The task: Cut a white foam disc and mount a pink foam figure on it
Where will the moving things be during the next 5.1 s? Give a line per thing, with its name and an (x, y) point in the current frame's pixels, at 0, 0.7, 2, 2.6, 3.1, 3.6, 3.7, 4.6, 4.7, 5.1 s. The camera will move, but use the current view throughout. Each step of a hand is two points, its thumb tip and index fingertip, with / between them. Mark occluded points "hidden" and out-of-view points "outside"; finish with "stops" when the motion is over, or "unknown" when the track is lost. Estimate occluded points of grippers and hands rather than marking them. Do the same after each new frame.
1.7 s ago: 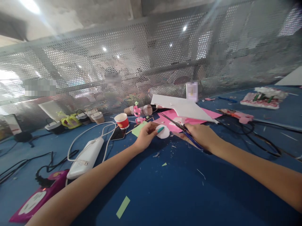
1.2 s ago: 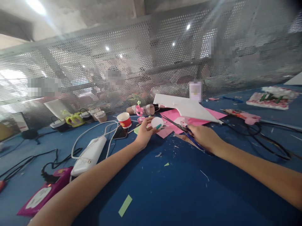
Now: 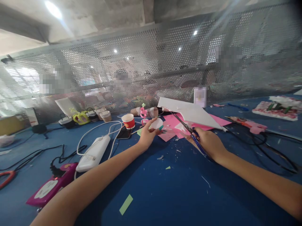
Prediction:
white foam disc: (157, 124) (158, 124) (168, 132) (168, 135) (166, 134) stops
blue-handled scissors: (193, 133) (193, 132) (193, 129) (191, 127) (203, 123) (191, 137) (192, 137) (192, 143) stops
pink foam spiral figure with green star: (144, 121) (144, 121) (144, 121) (144, 121) (144, 121) (144, 121) (145, 121) (146, 119) (146, 119) (155, 116)
left hand: (162, 129)/(158, 120) (161, 126)/(159, 130) (167, 136)/(171, 134) (171, 150)/(174, 137) (165, 138)/(168, 129) unknown
right hand: (185, 134)/(193, 137) (186, 133)/(193, 136) (190, 134)/(194, 132) (190, 130)/(192, 130) (199, 121)/(200, 124) (186, 138)/(196, 141) (188, 138)/(195, 135) (192, 131)/(193, 126) (191, 131)/(192, 127) (182, 126)/(180, 129)

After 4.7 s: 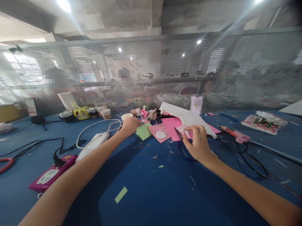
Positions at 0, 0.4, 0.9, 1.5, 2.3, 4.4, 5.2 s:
pink foam spiral figure with green star: (145, 121) (153, 119) (163, 122) (161, 123) (159, 121) (191, 117) (192, 122)
pink foam figure on a white round base: (144, 114) (147, 116) (162, 127) (157, 127) (156, 126) (154, 119) (146, 117)
left hand: (140, 122)/(140, 124) (147, 122)/(149, 119) (156, 132)/(157, 124) (162, 135)/(157, 126) (159, 132)/(153, 124) (153, 123)/(155, 119) (148, 116)/(145, 118)
right hand: (185, 135)/(186, 131) (177, 130)/(175, 133) (164, 112)/(166, 118) (159, 117)/(161, 121) (157, 122)/(159, 121) (179, 112)/(182, 112) (182, 123)/(182, 119)

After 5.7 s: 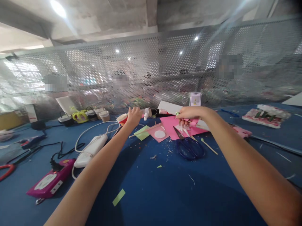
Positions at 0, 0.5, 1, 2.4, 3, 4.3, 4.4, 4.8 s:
red paper cup: (123, 119) (127, 120) (131, 120) (124, 119) stops
left hand: (141, 115)/(142, 115) (142, 117)/(144, 116) (144, 121)/(148, 118) (139, 124)/(143, 120) (137, 123)/(143, 119) (144, 125)/(147, 117) unknown

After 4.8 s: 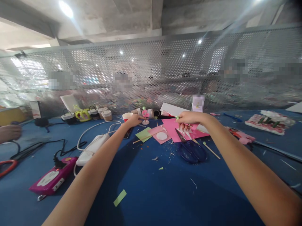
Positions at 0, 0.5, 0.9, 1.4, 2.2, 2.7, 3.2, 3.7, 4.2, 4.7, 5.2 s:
pink foam spiral figure with green star: (190, 126) (175, 113) (165, 121) (157, 120) (155, 121) (157, 120) (155, 121) (153, 120) (155, 119) (156, 119) (160, 121)
left hand: (141, 122)/(146, 120) (153, 111)/(153, 113) (165, 133)/(164, 133) (161, 131)/(159, 132) (161, 130)/(160, 132) (161, 130)/(159, 132) (161, 130)/(159, 131) (159, 130)/(160, 131) (160, 130)/(159, 131) (161, 131)/(161, 131) (163, 133)/(163, 133)
right hand: (175, 125)/(180, 127) (170, 103)/(170, 109) (160, 109)/(161, 115) (161, 117)/(159, 123) (158, 124)/(163, 126) (163, 119)/(167, 120) (161, 122)/(163, 124) (162, 117)/(165, 121) (160, 120)/(158, 122) (155, 125)/(155, 122) (158, 125)/(158, 121)

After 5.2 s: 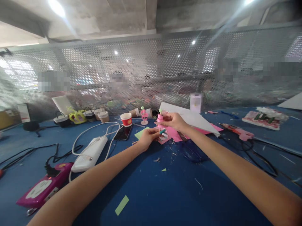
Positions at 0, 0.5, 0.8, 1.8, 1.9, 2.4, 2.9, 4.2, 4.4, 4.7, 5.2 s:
pink foam spiral figure with green star: (160, 120) (162, 120) (162, 120) (159, 118) (160, 119) (159, 119) (157, 118) stops
right hand: (158, 125)/(158, 120) (159, 125)/(163, 118) (159, 124)/(164, 118) (155, 122)/(159, 123) (156, 121)/(158, 122) (155, 118)/(159, 121) unknown

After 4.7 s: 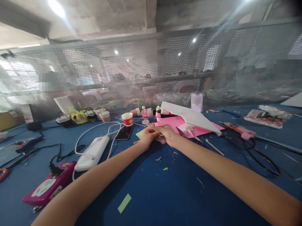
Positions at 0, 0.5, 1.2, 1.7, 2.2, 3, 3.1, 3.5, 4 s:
pink foam spiral figure with green star: (159, 117) (157, 116) (155, 116) (156, 117) (154, 117) (160, 119) (161, 120) (162, 120) (152, 117)
left hand: (163, 132)/(161, 131) (162, 131)/(160, 131) (162, 131)/(160, 132) (162, 131)/(160, 132) (160, 129)/(159, 130) (163, 132)/(163, 132) (164, 133)/(164, 133) (165, 133)/(164, 134) (157, 127)/(157, 128)
right hand: (151, 128)/(156, 129) (151, 126)/(154, 127) (150, 125)/(157, 129) (151, 125)/(157, 129) (156, 119)/(158, 128) (161, 114)/(159, 117) (160, 117)/(159, 117) (160, 116)/(160, 116) (174, 116)/(178, 115)

